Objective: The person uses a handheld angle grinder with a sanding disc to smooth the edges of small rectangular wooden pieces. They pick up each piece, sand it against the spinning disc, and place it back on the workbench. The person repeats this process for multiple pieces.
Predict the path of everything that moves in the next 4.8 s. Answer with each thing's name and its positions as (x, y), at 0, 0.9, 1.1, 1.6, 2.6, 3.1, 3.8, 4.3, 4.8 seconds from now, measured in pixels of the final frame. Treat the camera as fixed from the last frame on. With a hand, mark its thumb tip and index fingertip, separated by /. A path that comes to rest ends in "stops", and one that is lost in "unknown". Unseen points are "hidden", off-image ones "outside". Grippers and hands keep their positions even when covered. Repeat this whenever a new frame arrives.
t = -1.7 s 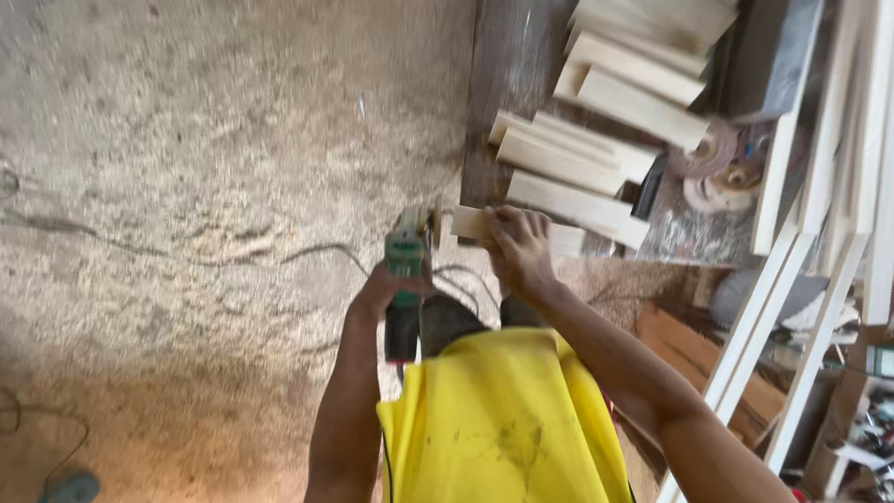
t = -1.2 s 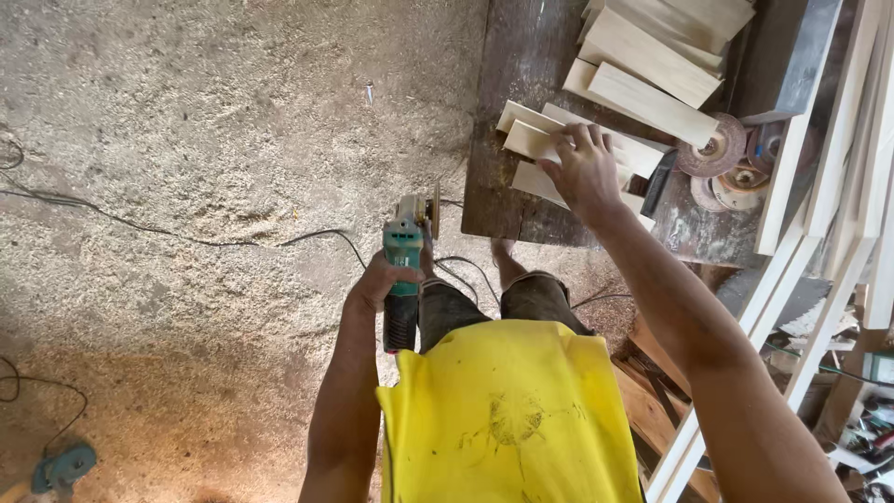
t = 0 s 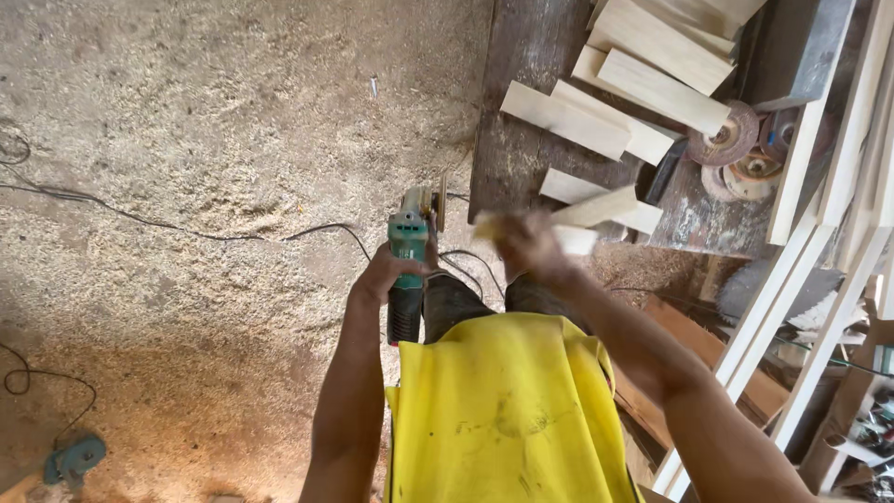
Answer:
green angle grinder: (408, 257) (417, 262) (419, 264) (421, 264) (414, 260) (408, 266) (421, 272) (419, 263) (415, 266)
small pale wooden slat: (535, 233) (511, 232) (504, 202) (499, 224) (536, 226) (539, 226) (518, 226) (512, 223) (521, 223)
small pale wooden slat: (592, 210) (615, 161) stops
right hand: (479, 251)/(483, 225) (503, 232)/(510, 202) (505, 216)/(505, 196) (498, 233)/(498, 205) (530, 220)/(545, 200) (570, 223)/(525, 215) (496, 236)/(501, 201) (490, 232)/(497, 205) (502, 222)/(506, 197)

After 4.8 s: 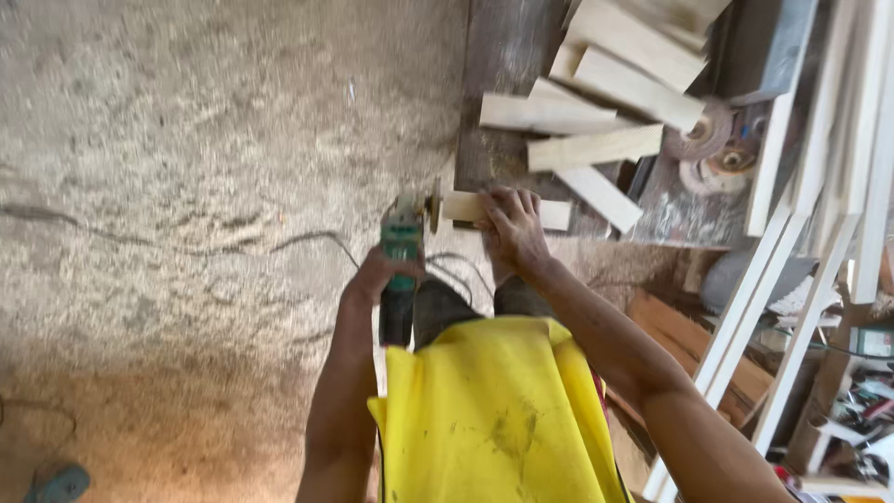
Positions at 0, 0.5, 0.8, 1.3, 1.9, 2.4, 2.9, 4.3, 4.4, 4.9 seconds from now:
small pale wooden slat: (506, 211) (655, 27) stops
small pale wooden slat: (595, 148) (589, 152) (536, 204) (498, 210) (500, 213) (534, 215) (505, 218) (639, 58) stops
small pale wooden slat: (548, 117) (548, 117) (548, 117) (548, 117) (548, 117) (548, 117) (548, 117) (548, 117) (544, 124) (500, 222)
left hand: (418, 274)/(419, 251) (402, 277)/(401, 258) (411, 275)/(415, 252) (419, 272)/(421, 254) (420, 272)/(421, 254) (416, 274)/(418, 254) (421, 275)/(422, 255) (411, 270)/(414, 243) (414, 270)/(416, 245) (418, 273)/(422, 257)
right hand: (486, 215)/(489, 190) (569, 172)/(583, 141) (521, 213)/(520, 202) (480, 224)/(477, 203) (479, 225)/(477, 207) (556, 203)/(549, 208) (486, 230)/(489, 200) (530, 137)/(538, 93) (517, 142)/(520, 98) (492, 235)/(491, 206)

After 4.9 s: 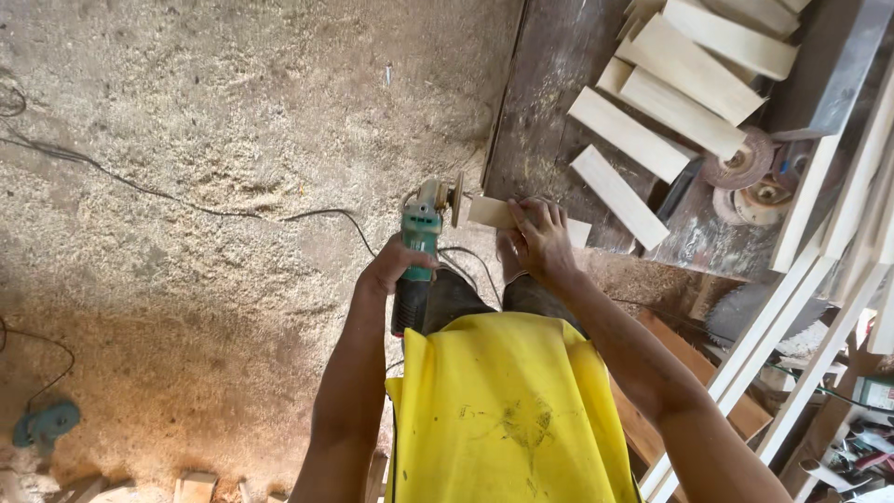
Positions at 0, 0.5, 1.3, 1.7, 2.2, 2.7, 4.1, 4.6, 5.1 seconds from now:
small pale wooden slat: (529, 221) (523, 211) (577, 208) (555, 200) (523, 230) (523, 228) (716, 125) stops
small pale wooden slat: (619, 197) (619, 197) (619, 197) (619, 197) (619, 197) (619, 197) (528, 217) (529, 217) (551, 218)
right hand: (509, 232)/(512, 202) (511, 223)/(506, 194) (572, 197)/(575, 186) (532, 216)/(551, 184) (505, 230)/(511, 204) (503, 233)/(507, 206) (494, 227)/(502, 197) (498, 224)/(506, 196) (534, 255)/(542, 221)

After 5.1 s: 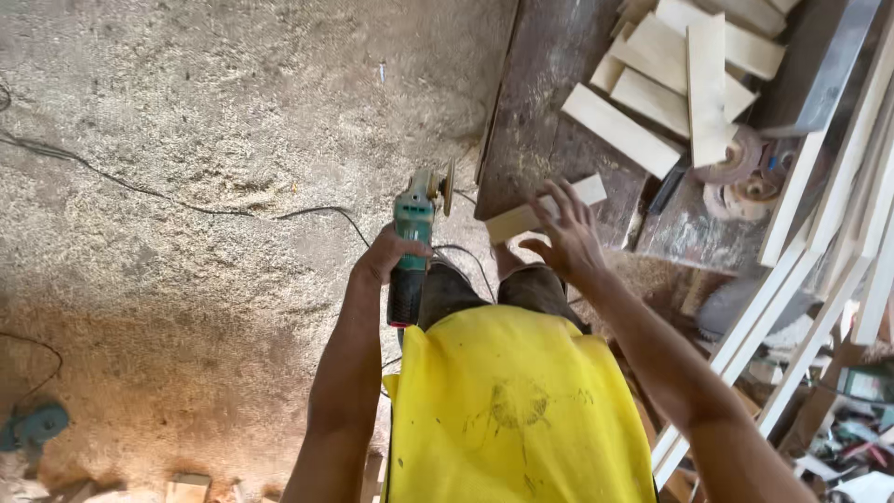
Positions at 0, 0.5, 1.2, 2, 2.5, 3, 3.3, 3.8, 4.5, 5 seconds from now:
green angle grinder: (412, 240) (418, 246) (415, 249) (415, 244) (422, 247) (420, 246) (415, 248) (419, 253) (422, 245) (390, 236)
small pale wooden slat: (545, 208) (526, 202) (542, 200) (724, 60) stops
small pale wooden slat: (622, 130) (622, 130) (622, 130) (545, 192) (528, 211) (522, 213) (543, 206) (530, 202) (528, 207) (538, 213)
left hand: (426, 260)/(427, 241) (432, 259)/(432, 243) (429, 257)/(431, 237) (426, 258)/(431, 238) (433, 261)/(435, 244) (433, 258)/(435, 239) (431, 261)/(432, 243) (431, 263)/(433, 245) (434, 256)/(435, 239) (409, 236)/(401, 215)
right hand: (528, 246)/(536, 212) (493, 217)/(503, 187) (514, 196)/(521, 171) (520, 190)/(528, 149) (496, 223)/(503, 194) (496, 222)/(503, 195) (547, 200)/(543, 173) (521, 219)/(527, 188) stops

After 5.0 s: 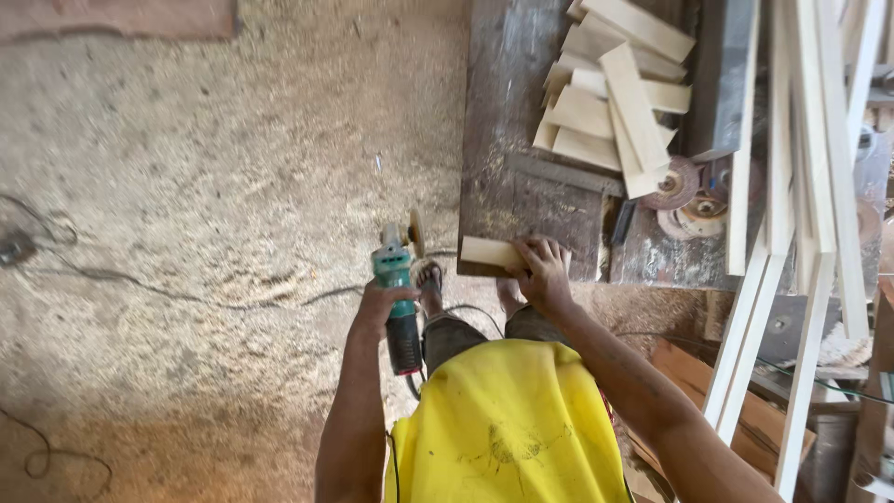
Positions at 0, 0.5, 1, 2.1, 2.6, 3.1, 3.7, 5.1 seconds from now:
green angle grinder: (395, 292) (387, 218) (494, 30) outside outside stops
small pale wooden slat: (629, 151) (629, 151) (629, 151) (629, 151) (594, 171) (576, 189) (582, 181) (582, 181)
small pale wooden slat: (634, 108) (634, 108) (634, 108) (634, 108) (589, 148) (557, 179) (569, 223) (630, 215)
small pale wooden slat: (515, 257) (514, 275) (536, 253) (507, 254) (541, 266) (551, 285) (576, 298) (614, 290)
reddish flap sanding disc: (668, 183) (668, 183) (668, 183) (668, 183) (668, 183) (668, 183) (668, 183) (618, 168)
left hand: (415, 292)/(408, 275) (402, 239)/(411, 210) (500, 86)/(483, 67) outside (537, 176)/(565, 128) (512, 187)/(524, 158) (526, 231)/(520, 224) (588, 210)/(615, 189)
right hand: (511, 269)/(514, 242) (512, 279)/(517, 253) (530, 272)/(541, 248) (514, 248)/(498, 260) (551, 259)/(540, 256) (550, 279)/(556, 260) (582, 271)/(583, 262) (615, 262)/(589, 250)

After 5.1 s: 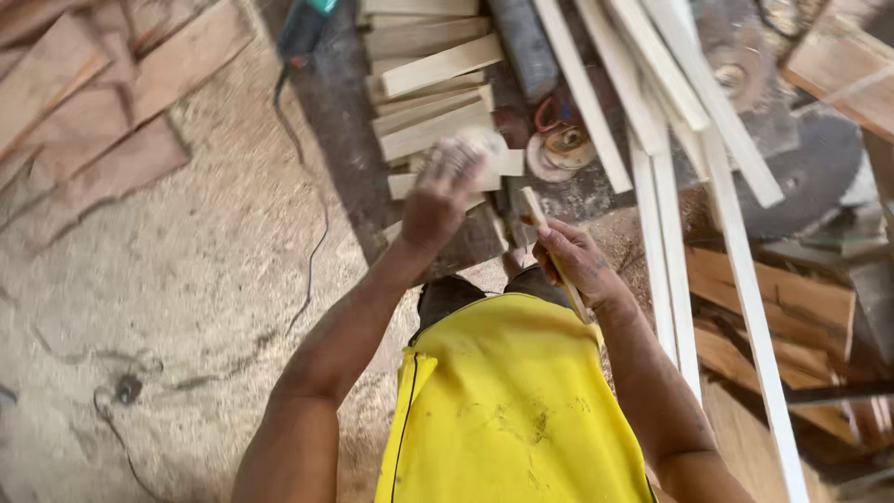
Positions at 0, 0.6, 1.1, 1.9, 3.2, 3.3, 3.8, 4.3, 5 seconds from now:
small pale wooden slat: (555, 254) (513, 228) (529, 194) (537, 155) (464, 187) (443, 184) (442, 220) (459, 231) (472, 109)
reddish flap sanding disc: (475, 151) (421, 183) (396, 172) (429, 214) (335, 248) (331, 249) (345, 206) (349, 211) (394, 195)
left hand: (493, 192)/(501, 165) (415, 189)/(432, 157) (397, 183)/(400, 172) (417, 224)/(425, 194) (331, 247)/(315, 222) (334, 246)/(314, 222) (375, 222)/(363, 193) (344, 210)/(325, 170) (383, 215)/(386, 181)
right hand: (541, 228)/(522, 224) (498, 218)/(488, 201) (518, 169)/(505, 163) (546, 126)/(537, 120) (449, 190)/(451, 182) (428, 180)/(422, 170) (407, 197)/(397, 194) (416, 190)/(410, 192) (473, 61)/(473, 85)

